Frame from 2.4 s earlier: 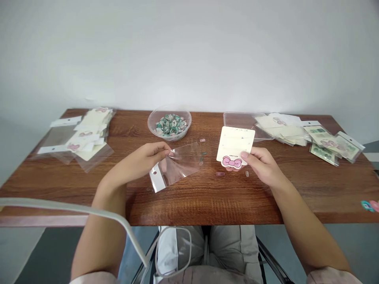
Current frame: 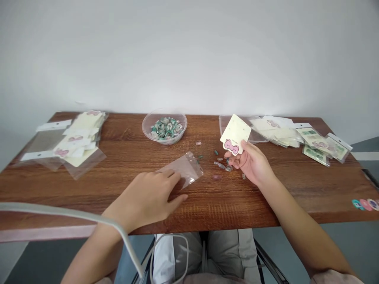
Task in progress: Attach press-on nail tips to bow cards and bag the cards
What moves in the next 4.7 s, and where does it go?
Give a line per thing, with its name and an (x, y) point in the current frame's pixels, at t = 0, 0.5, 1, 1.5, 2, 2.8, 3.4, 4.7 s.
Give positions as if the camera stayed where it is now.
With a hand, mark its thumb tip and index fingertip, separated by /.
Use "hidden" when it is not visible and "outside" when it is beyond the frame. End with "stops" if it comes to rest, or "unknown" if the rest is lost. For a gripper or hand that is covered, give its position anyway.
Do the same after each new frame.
cream card with pink bow: (235, 133) (234, 135) (234, 135) (229, 140) (215, 151) (221, 147) (214, 158) (221, 169)
clear bag with white header: (179, 173) (171, 194) stops
left hand: (181, 192)/(174, 188) (189, 163)/(183, 163) (181, 163)/(180, 163) (188, 163)/(186, 163) (186, 161)/(183, 163) (173, 150)/(169, 153) (200, 133)/(221, 149) (183, 139)/(217, 149)
right hand: (239, 140)/(230, 144) (238, 141)/(229, 145) (238, 141)/(230, 145) (234, 145)/(224, 149) (222, 156)/(211, 163) (227, 152)/(216, 158) (224, 162)/(215, 173) (228, 151)/(228, 157)

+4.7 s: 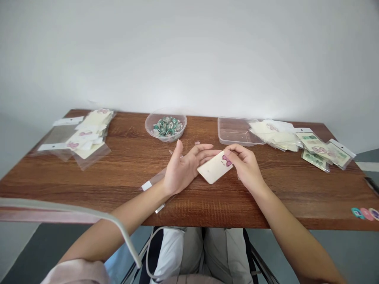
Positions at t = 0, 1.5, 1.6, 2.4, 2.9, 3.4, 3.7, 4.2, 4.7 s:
cream card with pink bow: (216, 167) (185, 144) (184, 143) (186, 145) (186, 146) (193, 153) (198, 157) stops
pink press-on nail tip: hidden hidden hidden (211, 142) (210, 142) (203, 152) (196, 157) (194, 158) hidden
left hand: (180, 136)/(212, 148) (169, 125)/(193, 126) (169, 125)/(194, 127) (172, 128)/(197, 131) (172, 129)/(198, 131) (182, 133)/(204, 136) (188, 137)/(211, 142) (189, 138)/(211, 139) (201, 160)/(206, 151)
right hand: (222, 150)/(223, 156) (201, 153)/(197, 154) (203, 153)/(198, 154) (210, 146)/(211, 140) (207, 147)/(211, 140) (201, 155)/(201, 149) (194, 160)/(194, 157) stops

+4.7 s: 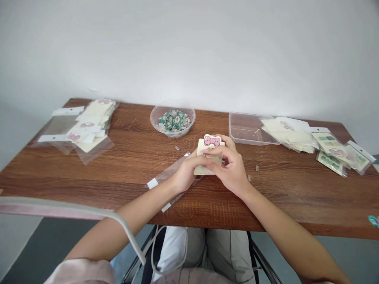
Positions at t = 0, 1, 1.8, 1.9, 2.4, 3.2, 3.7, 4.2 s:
cream card with pink bow: (210, 155) (199, 146) (199, 147) (198, 147) (199, 148) (202, 151) (210, 159) (211, 159)
left hand: (213, 159)/(217, 150) (200, 143)/(210, 136) (202, 145)/(210, 139) (201, 144)/(210, 138) (204, 144)/(210, 137) (204, 138)/(212, 142) (218, 155)/(217, 151) (218, 159)/(219, 152)
right hand: (203, 159)/(202, 157) (228, 162)/(228, 163) (230, 162)/(224, 164) (233, 159)/(224, 158) (239, 168)/(238, 170) (238, 149)/(234, 149) (198, 119)/(192, 119) (191, 128)/(189, 126)

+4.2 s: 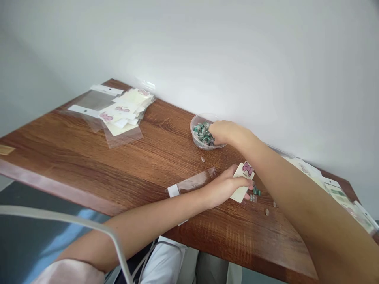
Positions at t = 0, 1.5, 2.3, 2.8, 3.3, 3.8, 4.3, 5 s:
cream card with pink bow: (242, 182) (225, 147) (205, 127) (190, 117) (190, 117) (190, 117) (192, 118) (197, 122)
pink press-on nail tip: hidden hidden hidden (184, 118) (185, 119) (186, 119) (188, 120) (192, 122)
small bunch of green and pink nail tips: hidden hidden hidden hidden hidden (214, 134) (237, 158) (232, 167)
left hand: (256, 185)/(249, 177) (233, 140)/(238, 142) (210, 117)/(215, 115) (193, 107)/(197, 106) (193, 107)/(197, 107) (193, 107)/(197, 108) (196, 110)/(199, 108) (201, 114)/(205, 111)
right hand: (218, 142)/(214, 139) (244, 169)/(241, 170) (242, 147)/(238, 148) (207, 146)/(199, 140) (207, 141)/(201, 139) (217, 139)/(209, 139) (237, 161)/(230, 162) (237, 166)/(235, 170)

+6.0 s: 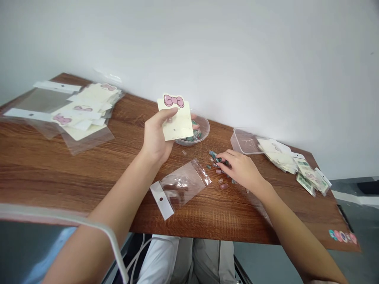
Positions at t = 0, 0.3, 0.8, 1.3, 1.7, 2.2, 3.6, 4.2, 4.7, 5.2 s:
cream card with pink bow: (175, 119) (176, 119) (176, 118) (178, 119) (182, 120) (185, 121) (194, 129) stops
pink press-on nail tip: (170, 120) (170, 120) (170, 120) (171, 121) (175, 122) (179, 122) (189, 129) stops
left hand: (179, 111)/(184, 108) (180, 110)/(187, 109) (180, 111)/(185, 109) (182, 111)/(186, 109) (186, 112)/(188, 103) (187, 114)/(191, 112) (197, 120)/(204, 119) stops
right hand: (220, 162)/(217, 160) (220, 161)/(217, 162) (223, 163)/(221, 164) (228, 162)/(224, 160) (234, 164)/(230, 164) (236, 165)/(235, 166) (237, 163)/(229, 160) (232, 167)/(234, 171) (232, 168)/(233, 170) (232, 169)/(226, 167)

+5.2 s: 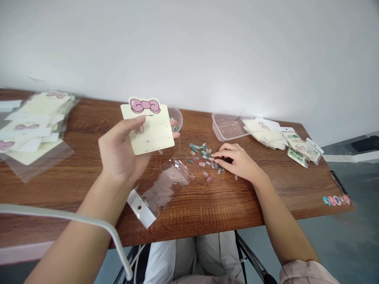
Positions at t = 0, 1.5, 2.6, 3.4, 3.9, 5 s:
cream card with pink bow: (148, 127) (196, 162) (200, 162) (201, 167) stops
pink press-on nail tip: (140, 129) (190, 163) hidden hidden hidden hidden
pink press-on nail tip: (212, 158) (195, 163) hidden hidden hidden hidden
left hand: (148, 119)/(161, 113) (190, 140)/(210, 146) (205, 164)/(210, 164) (206, 167)/(213, 161) (202, 168)/(212, 160) (205, 165)/(212, 157)
right hand: (216, 159)/(211, 158) (200, 166)/(198, 164) (203, 164)/(198, 162) (179, 122)/(175, 124) (178, 127)/(179, 132) (203, 137)/(204, 139)

